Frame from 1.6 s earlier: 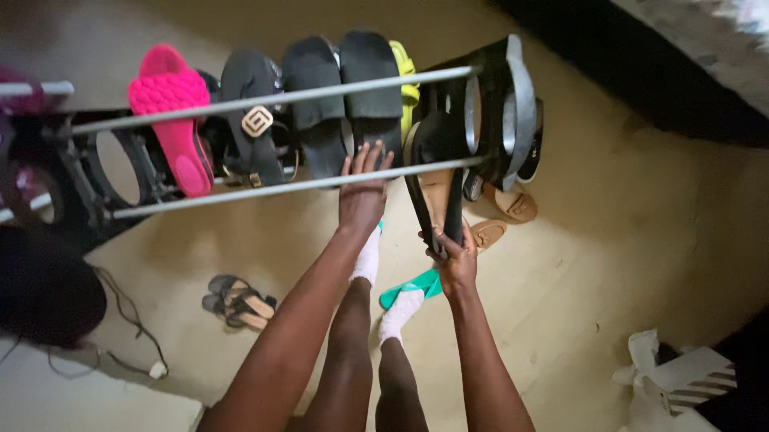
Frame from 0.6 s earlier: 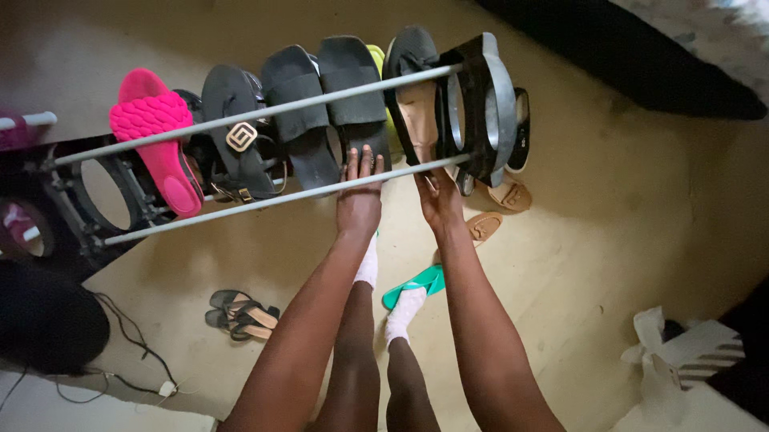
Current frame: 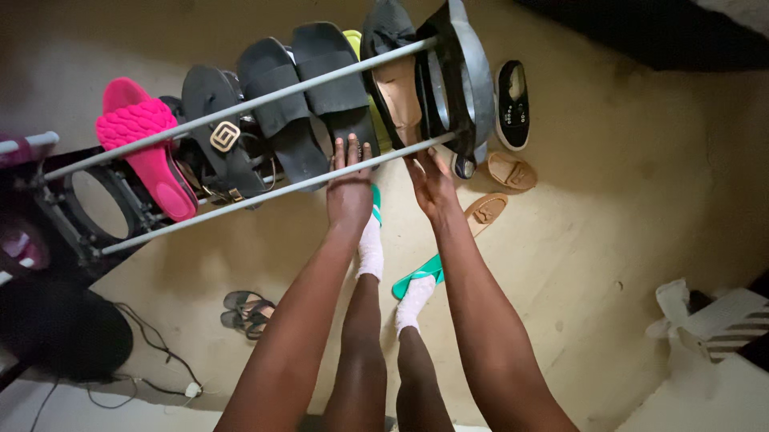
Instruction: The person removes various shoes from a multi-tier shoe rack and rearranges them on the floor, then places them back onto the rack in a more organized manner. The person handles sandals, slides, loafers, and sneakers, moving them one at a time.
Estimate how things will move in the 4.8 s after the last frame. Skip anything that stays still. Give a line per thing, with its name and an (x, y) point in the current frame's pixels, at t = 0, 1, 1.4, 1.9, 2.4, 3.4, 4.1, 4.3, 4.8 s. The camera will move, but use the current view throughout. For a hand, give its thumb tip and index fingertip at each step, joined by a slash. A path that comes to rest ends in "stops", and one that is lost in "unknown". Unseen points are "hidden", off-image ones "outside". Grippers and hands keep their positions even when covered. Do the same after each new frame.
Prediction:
black flat shoe with tan insole: (394, 79) (434, 94) stops
tan loafer with bow (left foot): (482, 215) (482, 215) (482, 215) (482, 215) (529, 234) (458, 240) (400, 247) (372, 226) (315, 165)
tan loafer with bow (right foot): (507, 172) (507, 172) (507, 172) (507, 172) (569, 204) (521, 257) (433, 258) (410, 235) (343, 168)
left hand: (360, 175)/(365, 141) (371, 196)/(370, 144) (430, 226)/(425, 201) (507, 273)/(513, 263) (508, 270)/(523, 263) (483, 310)/(490, 302) (404, 325)/(410, 313) (364, 310)/(367, 293) (304, 242)/(301, 227)
right hand: (425, 151)/(421, 145) (488, 230)/(478, 215) (555, 262)/(547, 249) (545, 216)/(554, 213) (550, 197)/(575, 191) (518, 311)/(518, 311) (435, 322)/(437, 311) (409, 304)/(413, 294) (338, 241)/(341, 225)

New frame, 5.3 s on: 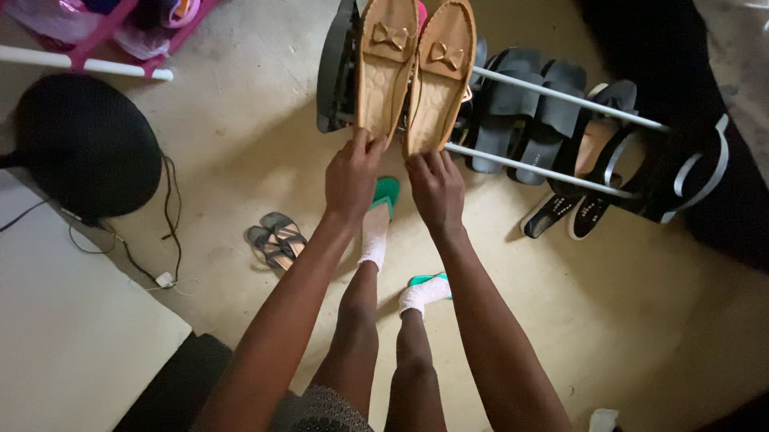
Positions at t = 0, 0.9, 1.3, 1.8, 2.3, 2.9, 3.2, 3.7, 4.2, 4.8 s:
tan loafer with bow (left foot): (384, 66) (391, 65) (384, 62) (363, 72) stops
tan loafer with bow (right foot): (440, 79) (449, 73) (444, 74) (416, 83) stops
black strappy sandal (left foot): (269, 250) (269, 250) (269, 250) (269, 250) (269, 250) (269, 250) (269, 250) (208, 217) (219, 238) (261, 287)
black strappy sandal (right foot): (287, 236) (287, 236) (287, 236) (287, 236) (287, 236) (287, 236) (287, 236) (238, 201) (245, 216) (324, 275)
left hand: (375, 156)/(382, 140) (370, 156)/(377, 140) (367, 159)/(375, 138) (381, 160)/(369, 130) (381, 286)/(388, 227) (251, 264)/(238, 264) (240, 259)/(218, 261) (224, 232)/(203, 240) (237, 273)/(222, 281) (265, 352)/(245, 338)
right hand: (412, 167)/(414, 162) (417, 163)/(414, 148) (416, 166)/(413, 148) (426, 177)/(434, 147) (369, 236)/(361, 197) (269, 258)/(263, 254) (260, 249)/(269, 238) (230, 241)/(241, 223) (247, 273)/(252, 249) (321, 345)/(327, 313)

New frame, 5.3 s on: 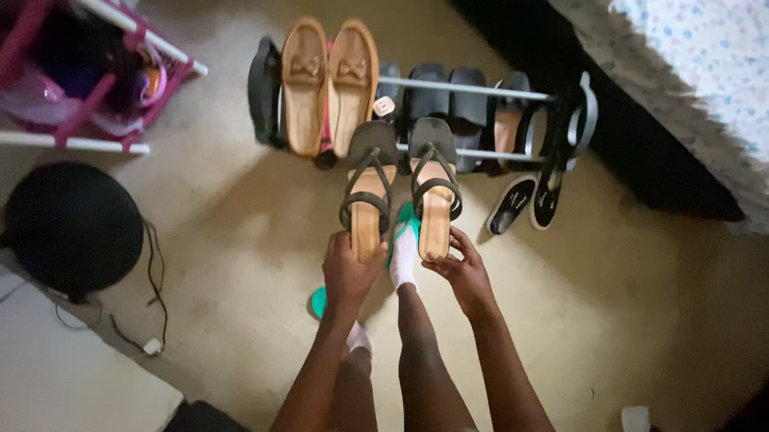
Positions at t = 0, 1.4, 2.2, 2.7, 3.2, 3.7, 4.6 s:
black strappy sandal (left foot): (369, 190) (425, 85) (415, 106) (420, 102) (378, 70) stops
black strappy sandal (right foot): (434, 188) (478, 96) (466, 111) (473, 110) (436, 80) stops
left hand: (383, 244)/(355, 233) (430, 133)/(400, 127) (430, 149)/(399, 142) (436, 145)/(404, 145) (468, 206)/(437, 179) (597, 303)/(593, 271) (617, 243)/(613, 227)
right hand: (434, 255)/(440, 224) (470, 165)/(476, 139) (464, 172)/(470, 150) (469, 170)/(475, 147) (510, 211)/(514, 212) (600, 296)/(604, 294) (627, 245)/(585, 226)

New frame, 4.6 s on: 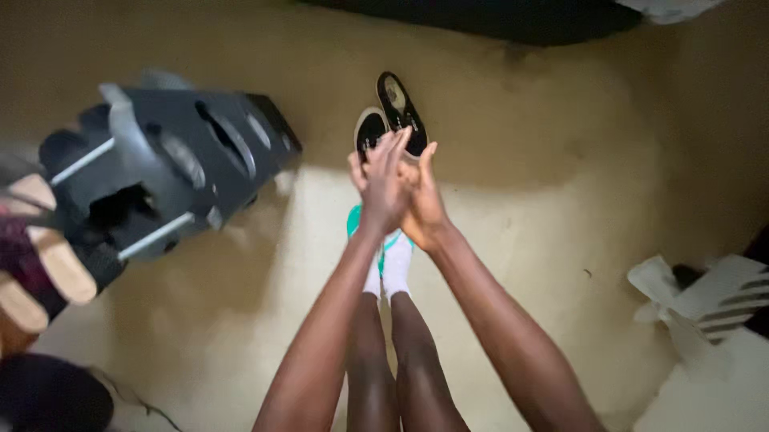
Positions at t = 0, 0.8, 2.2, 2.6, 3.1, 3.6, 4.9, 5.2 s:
black sneaker with white sole (left foot): (369, 130) (362, 157) hidden hidden outside outside outside outside
black sneaker with white sole (right foot): (402, 113) (385, 100) hidden hidden hidden hidden hidden hidden
left hand: (409, 165)/(404, 138) (370, 216)/(369, 215) outside (7, 387)/outside (24, 244)/(2, 205) (67, 235)/(32, 191) (66, 238)/(58, 204) (71, 239)/(53, 205)
right hand: (428, 157)/(381, 156) (378, 82)/(378, 71) (147, 428)/(101, 404) (54, 327)/(24, 306) (58, 244)/(25, 240) (96, 232)/(74, 225) (100, 208)/(64, 196) (106, 213)/(69, 195)

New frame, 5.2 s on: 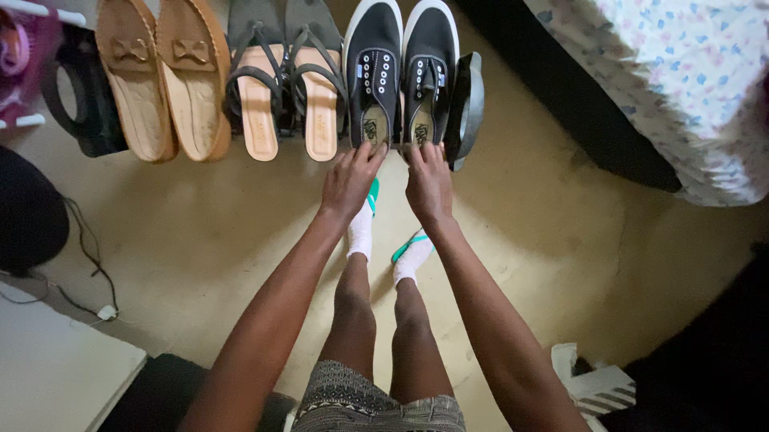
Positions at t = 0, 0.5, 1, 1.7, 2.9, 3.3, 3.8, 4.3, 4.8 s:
black sneaker with white sole (left foot): (374, 74) (355, 84) (348, 87) (346, 104) stops
left hand: (378, 168)/(385, 144) (338, 142)/(320, 103) (332, 145)/(317, 108) (369, 162)/(358, 142) (285, 274)/(261, 247) (149, 413)/(70, 409) unknown
right hand: (414, 167)/(409, 148) (366, 162)/(372, 149) (365, 166)/(371, 148) (391, 167)/(407, 145) (425, 254)/(443, 217) (407, 374)/(431, 353) unknown

